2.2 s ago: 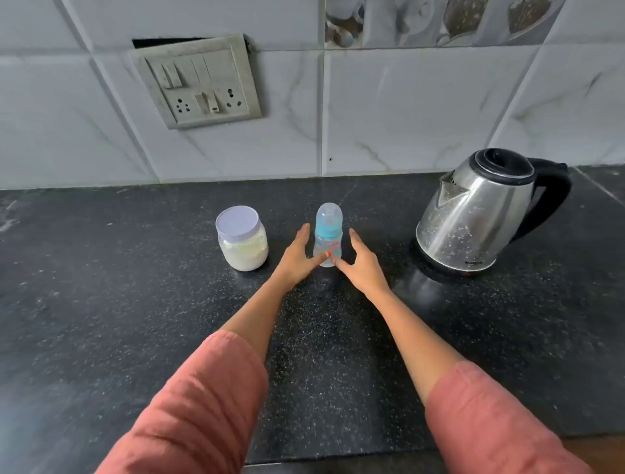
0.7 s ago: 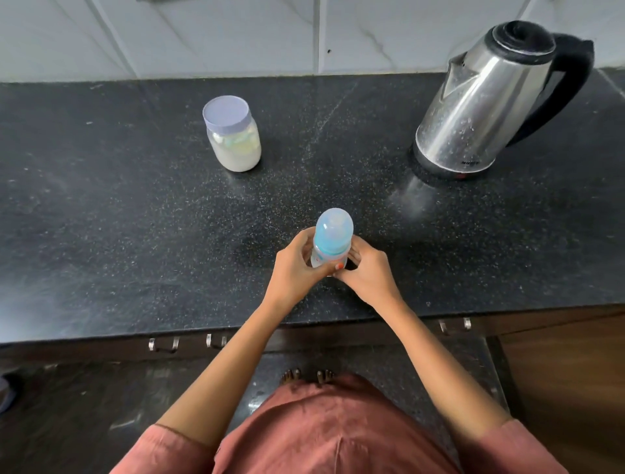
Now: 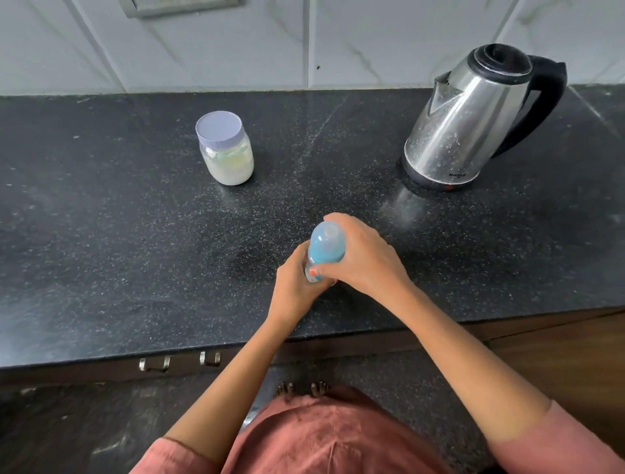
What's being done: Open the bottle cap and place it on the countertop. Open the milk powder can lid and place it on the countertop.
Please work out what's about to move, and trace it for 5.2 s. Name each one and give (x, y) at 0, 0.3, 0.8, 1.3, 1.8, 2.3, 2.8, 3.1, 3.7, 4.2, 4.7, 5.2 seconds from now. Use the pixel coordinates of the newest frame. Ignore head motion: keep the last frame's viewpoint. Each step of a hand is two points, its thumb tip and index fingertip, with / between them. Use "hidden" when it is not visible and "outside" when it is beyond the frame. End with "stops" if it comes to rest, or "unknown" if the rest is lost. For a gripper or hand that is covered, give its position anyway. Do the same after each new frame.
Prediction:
clear patterned baby bottle: (315, 271) (314, 273) (315, 271) (314, 272) (315, 272) (319, 272) (322, 271) (323, 269) (326, 262) (322, 256) stops
blue bottle cap with clear dome: (327, 243) (320, 248) (321, 254) (319, 255) (320, 251) (321, 249) (322, 244) (330, 242) (410, 254) (404, 253) stops
left hand: (336, 276)/(322, 248) (337, 278)/(329, 252) (337, 278)/(326, 254) (336, 279)/(326, 253) (338, 279)/(328, 252) (338, 280)/(328, 250) (335, 279)/(326, 252) (336, 280)/(328, 247) (341, 282)/(321, 240) (322, 289)/(299, 241) (253, 225)/(237, 202) (232, 177)/(206, 139)
right hand: (309, 267)/(323, 214) (313, 260)/(318, 224) (324, 273)/(299, 246) (319, 272)/(300, 248) (319, 267)/(300, 243) (315, 265)/(298, 230) (311, 259)/(307, 219) (339, 248)/(308, 231) (407, 263)/(402, 235) (392, 240)/(398, 210) (293, 188)/(291, 160) (230, 168)/(239, 126)

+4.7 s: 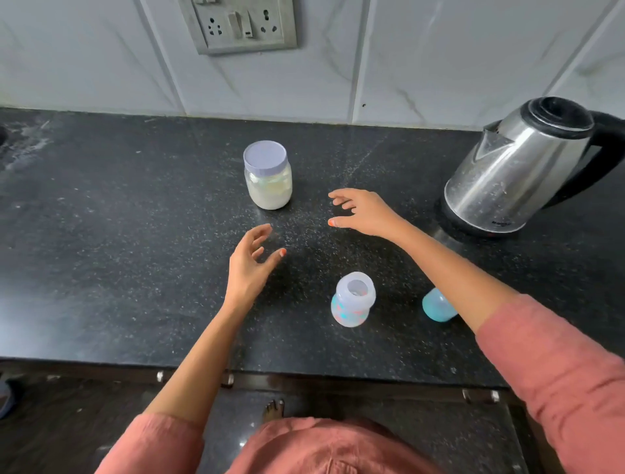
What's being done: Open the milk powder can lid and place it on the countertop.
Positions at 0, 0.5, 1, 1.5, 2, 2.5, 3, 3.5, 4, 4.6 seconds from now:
clear milk powder jar: (270, 187) (268, 187) (272, 196) (254, 265) (253, 299) (248, 299) (249, 297) (244, 300) (240, 294) (250, 302)
lavender jar lid: (265, 156) (265, 157) (270, 162) (253, 230) (253, 267) (242, 265) (239, 268) (242, 275) (232, 278) (235, 271)
left hand: (284, 252)/(272, 228) (270, 203)/(251, 165) (275, 210)/(261, 164) (266, 284)/(251, 221) (263, 315)/(248, 254) (276, 316)/(253, 251) (279, 307)/(255, 257) (272, 311)/(258, 260) (276, 311)/(265, 267) (276, 310)/(258, 255)
right hand: (328, 220)/(328, 192) (269, 195)/(283, 156) (271, 199)/(289, 158) (249, 276)/(278, 221) (249, 311)/(275, 252) (227, 289)/(254, 229) (237, 292)/(239, 242) (254, 299)/(220, 261) (233, 290)/(217, 267) (221, 293)/(216, 254)

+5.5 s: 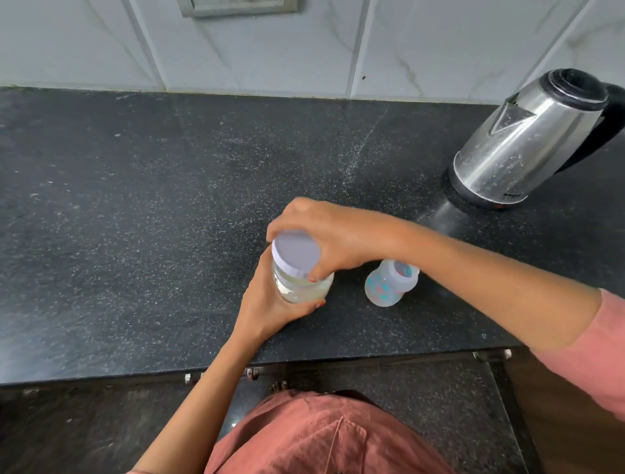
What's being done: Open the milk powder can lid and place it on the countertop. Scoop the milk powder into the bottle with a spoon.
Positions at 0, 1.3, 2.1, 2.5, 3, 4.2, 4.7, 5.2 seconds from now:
clear milk powder jar: (301, 284) (302, 268) (294, 274) (292, 274) (301, 272) stops
lavender jar lid: (297, 252) (293, 209) stops
mint green measuring scoop: hidden (300, 271) (300, 271) (292, 270) (300, 266) (315, 275) (304, 281) (296, 279)
right hand: (310, 276)/(267, 237) (289, 209)/(286, 191) (303, 251)/(298, 243) (296, 248)/(293, 244) (310, 234)/(306, 231) (327, 250)/(325, 260) (312, 269)/(310, 272) (301, 261)/(299, 264)

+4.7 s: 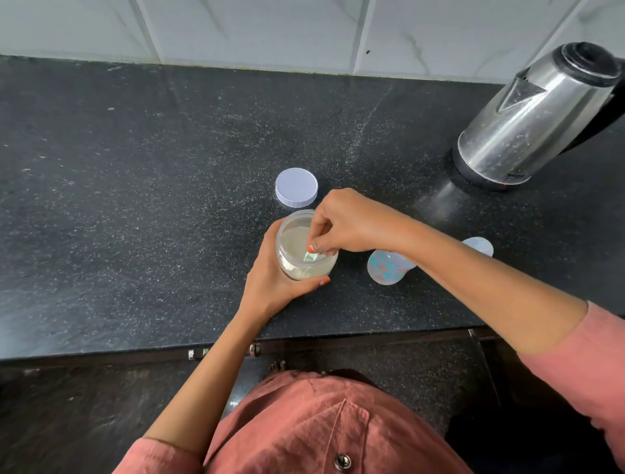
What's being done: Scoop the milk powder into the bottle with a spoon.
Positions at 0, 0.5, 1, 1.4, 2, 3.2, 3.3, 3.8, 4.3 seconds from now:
clear milk powder jar: (305, 248) (306, 247) (306, 248) (306, 247) (307, 248) (324, 252) stops
mint green measuring scoop: (310, 257) (302, 254) (302, 252) (310, 254) (324, 227) (348, 212) (353, 210) stops
left hand: (330, 278)/(298, 216) (330, 277)/(299, 215) (329, 278)/(302, 216) (329, 278)/(301, 217) (329, 277)/(299, 218) (308, 261)/(285, 226) (332, 271)/(323, 244) (416, 279)/(387, 228) (418, 282)/(401, 243)
right hand: (318, 245)/(315, 248) (307, 237)/(305, 240) (305, 234)/(304, 236) (317, 237)/(314, 237) (345, 211)/(340, 211) (372, 201)/(366, 197) (377, 199)/(371, 194) (376, 196)/(370, 194) (374, 195)/(368, 192)

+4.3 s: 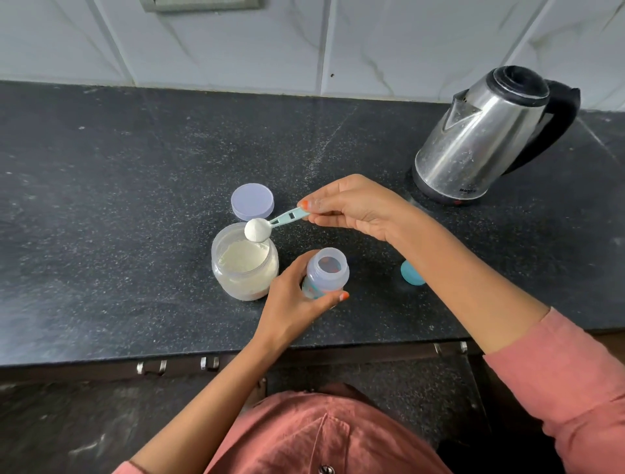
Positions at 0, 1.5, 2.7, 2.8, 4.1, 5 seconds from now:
clear patterned baby bottle: (325, 275) (204, 262) stops
mint green measuring scoop: (276, 222) (256, 212) (242, 224) (245, 222) (250, 226) (252, 232)
left hand: (350, 294)/(332, 255) (241, 269)/(203, 219) (242, 268)/(221, 222) (242, 265)/(221, 222) (235, 269)/(217, 225) (231, 273)/(213, 224)
right hand: (301, 208)/(297, 205) (281, 208)/(275, 200) (271, 235)/(275, 239) (273, 233)/(277, 237) (280, 240)/(282, 241) (280, 248)/(283, 247)

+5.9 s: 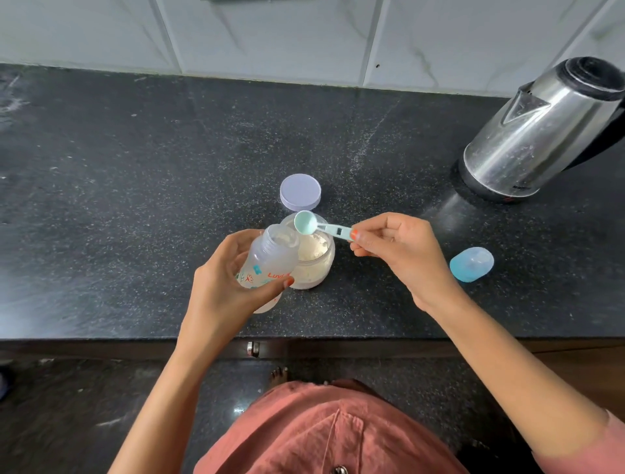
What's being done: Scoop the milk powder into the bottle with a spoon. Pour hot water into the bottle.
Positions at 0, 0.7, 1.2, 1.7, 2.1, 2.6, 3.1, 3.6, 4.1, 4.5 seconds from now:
clear patterned baby bottle: (268, 265) (270, 283) (339, 294) (436, 226) (453, 186) (454, 166) (447, 155) (435, 146) (418, 153) (416, 157)
mint green measuring scoop: (323, 227) (315, 252) (319, 254) stops
steel electric kettle: (542, 130) (542, 130) (542, 130) (542, 130) (542, 130) (552, 129) (554, 125) (557, 111) (548, 103) (548, 99)
left hand: (303, 286)/(272, 236) (290, 311)/(271, 261) (357, 328)/(342, 267) (456, 247)/(436, 202) (469, 200)/(452, 163) (466, 178)/(452, 145) (455, 168)/(446, 134) (445, 158)/(436, 126) (432, 168)/(416, 138) (430, 171)/(412, 142)
right hand: (353, 235)/(351, 231) (309, 229)/(310, 228) (378, 225)/(374, 221) (533, 174)/(532, 167) outside outside/(621, 97) outside/(624, 96) outside outside/(612, 43) (619, 44)/(594, 40)

